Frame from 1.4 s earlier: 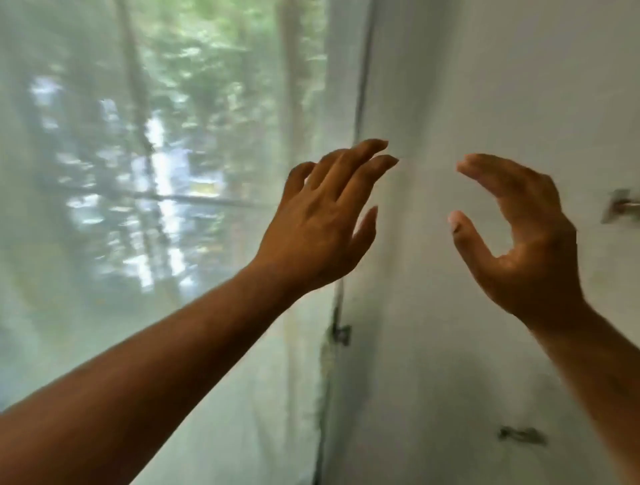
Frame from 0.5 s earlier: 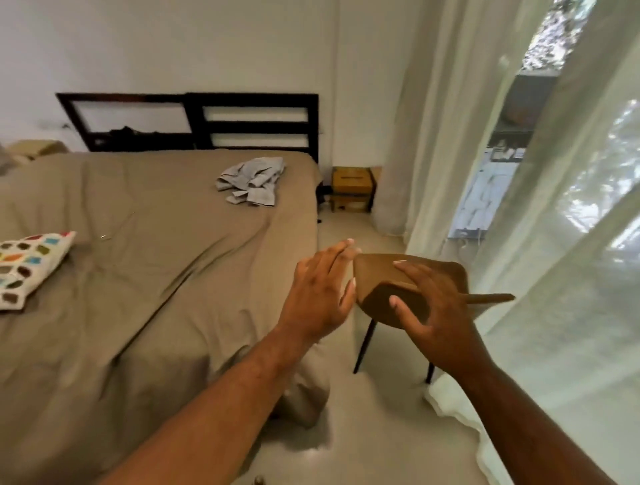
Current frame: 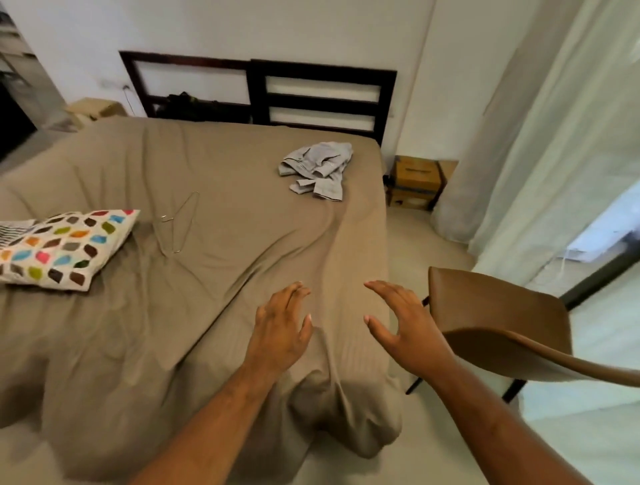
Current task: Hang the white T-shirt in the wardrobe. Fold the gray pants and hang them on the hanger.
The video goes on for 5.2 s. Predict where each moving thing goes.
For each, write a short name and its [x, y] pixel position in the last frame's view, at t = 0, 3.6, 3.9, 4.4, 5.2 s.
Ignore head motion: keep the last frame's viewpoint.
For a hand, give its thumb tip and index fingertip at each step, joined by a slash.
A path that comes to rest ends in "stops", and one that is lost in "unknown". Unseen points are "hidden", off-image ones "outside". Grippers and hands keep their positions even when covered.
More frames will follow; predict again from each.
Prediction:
gray pants: [318, 168] [280, 217] [284, 222] [296, 242] [297, 232]
left hand: [308, 319]/[307, 292] [265, 312]/[259, 322] [263, 276]/[262, 282] [291, 229]/[281, 239] [272, 210]/[282, 225]
right hand: [365, 316]/[366, 281] [283, 263]/[287, 261] [287, 296]/[278, 295] [333, 304]/[325, 299] [300, 188]/[298, 188]

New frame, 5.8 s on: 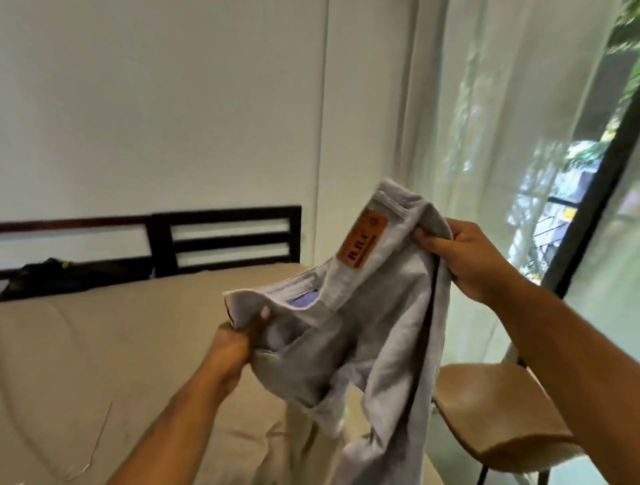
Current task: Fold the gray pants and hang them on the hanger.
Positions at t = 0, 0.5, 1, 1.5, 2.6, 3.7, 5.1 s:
gray pants: [365, 330] [341, 277] [337, 246] [306, 264] [428, 158] [273, 417] [291, 461]
left hand: [279, 308]/[274, 318] [170, 90]/[227, 140] [319, 79]/[311, 111] [327, 71]/[329, 81] [374, 298]/[355, 285] [184, 390]/[151, 407] outside
right hand: [412, 232]/[407, 232] [492, 161]/[469, 167] [374, 106]/[373, 135] [340, 115]/[345, 68] outside [389, 334]/[407, 355] outside

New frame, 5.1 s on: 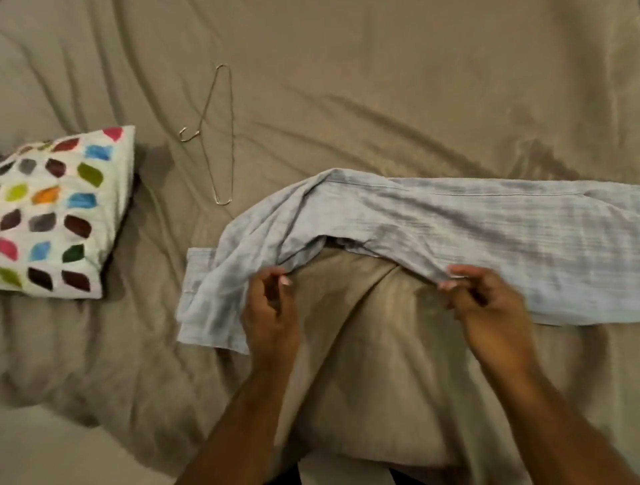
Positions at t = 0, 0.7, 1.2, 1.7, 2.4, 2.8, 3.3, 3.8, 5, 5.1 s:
gray pants: [440, 225] [320, 215] [260, 215] [309, 224] [346, 224] [367, 267] [361, 262] [361, 262] [306, 260] [328, 259]
metal wire hanger: [216, 134] [216, 134] [216, 134] [216, 134] [216, 134] [216, 134] [216, 134] [217, 135] [135, 155] [117, 147]
left hand: [279, 274]/[278, 272] [173, 261]/[164, 263] [98, 199]/[99, 198] [110, 214]/[105, 205] [234, 222]/[238, 231] [205, 249]/[209, 247] [139, 266]/[97, 270] [224, 185]/[213, 181] [93, 208]/[126, 211] [79, 203]/[107, 203]
right hand: [452, 286]/[448, 273] [214, 271]/[226, 253] [125, 207]/[136, 212] [267, 263]/[261, 261] [546, 261]/[536, 265] [566, 306]/[573, 308] [328, 257]/[342, 230] [267, 281]/[283, 246] [197, 241]/[197, 235] [236, 217]/[228, 213]

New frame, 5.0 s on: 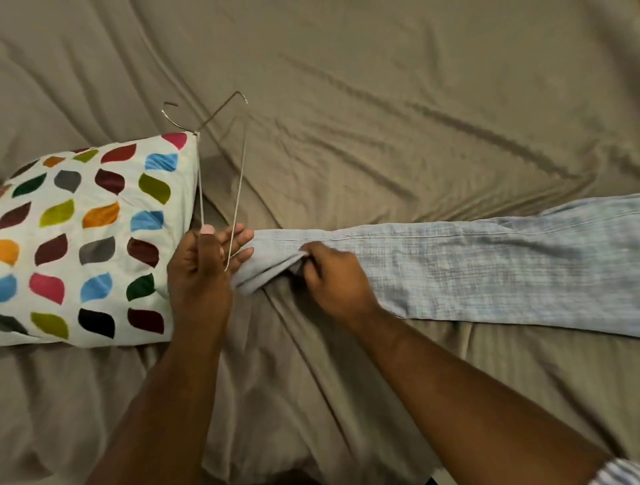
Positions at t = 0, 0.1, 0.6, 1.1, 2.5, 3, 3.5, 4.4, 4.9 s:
gray pants: [460, 272] [479, 270] [561, 261] [534, 270] [512, 271] [451, 258] [462, 274] hidden hidden
metal wire hanger: [218, 165] [205, 155] [345, 183] [366, 183] [375, 259] [495, 262] [555, 262] hidden hidden
left hand: [203, 228]/[234, 230] [196, 222]/[226, 221] [350, 251]/[360, 247] [366, 265]/[371, 276] [325, 226]/[292, 218] unknown
right hand: [308, 261]/[301, 253] [354, 231]/[343, 226] [488, 211]/[504, 189] [351, 245]/[339, 224] [399, 271]/[385, 273] [523, 278]/[507, 278] [598, 254]/[581, 256] unknown

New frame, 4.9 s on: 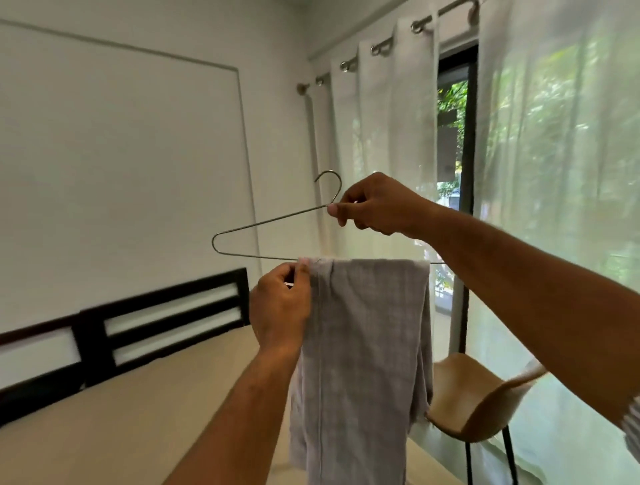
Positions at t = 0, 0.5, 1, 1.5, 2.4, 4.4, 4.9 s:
gray pants: [362, 365] [417, 371] [575, 331] outside outside hidden hidden
metal wire hanger: [328, 233] [406, 227] [572, 215] outside outside hidden hidden
left hand: [302, 254]/[306, 274] [363, 253]/[347, 255] [638, 254]/[595, 257] outside outside unknown
right hand: [327, 206]/[344, 222] [408, 197]/[420, 213] [607, 195]/[604, 208] outside outside unknown

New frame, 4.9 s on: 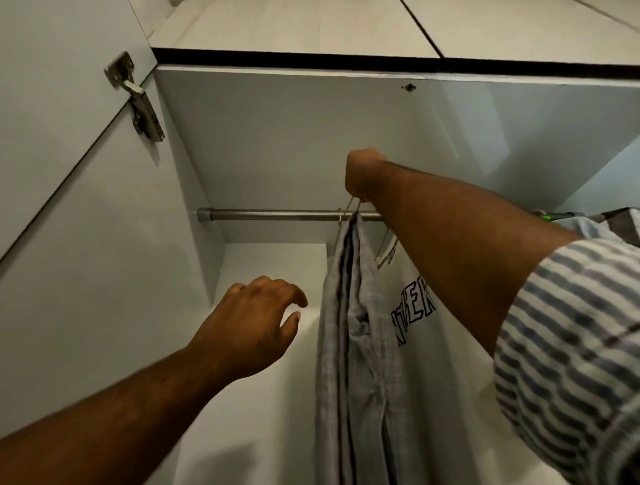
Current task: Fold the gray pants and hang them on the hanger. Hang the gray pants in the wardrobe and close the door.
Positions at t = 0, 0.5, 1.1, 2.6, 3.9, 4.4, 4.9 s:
gray pants: [372, 364] [394, 372] [391, 377] [391, 377] [391, 377] hidden hidden
metal wire hanger: [355, 222] [363, 226] [372, 201] hidden hidden hidden hidden
white wardrobe door: [50, 110] [50, 110] [50, 110] [50, 110] hidden outside outside
left hand: [301, 308]/[308, 293] [292, 323]/[299, 310] [323, 328]/[325, 299] unknown

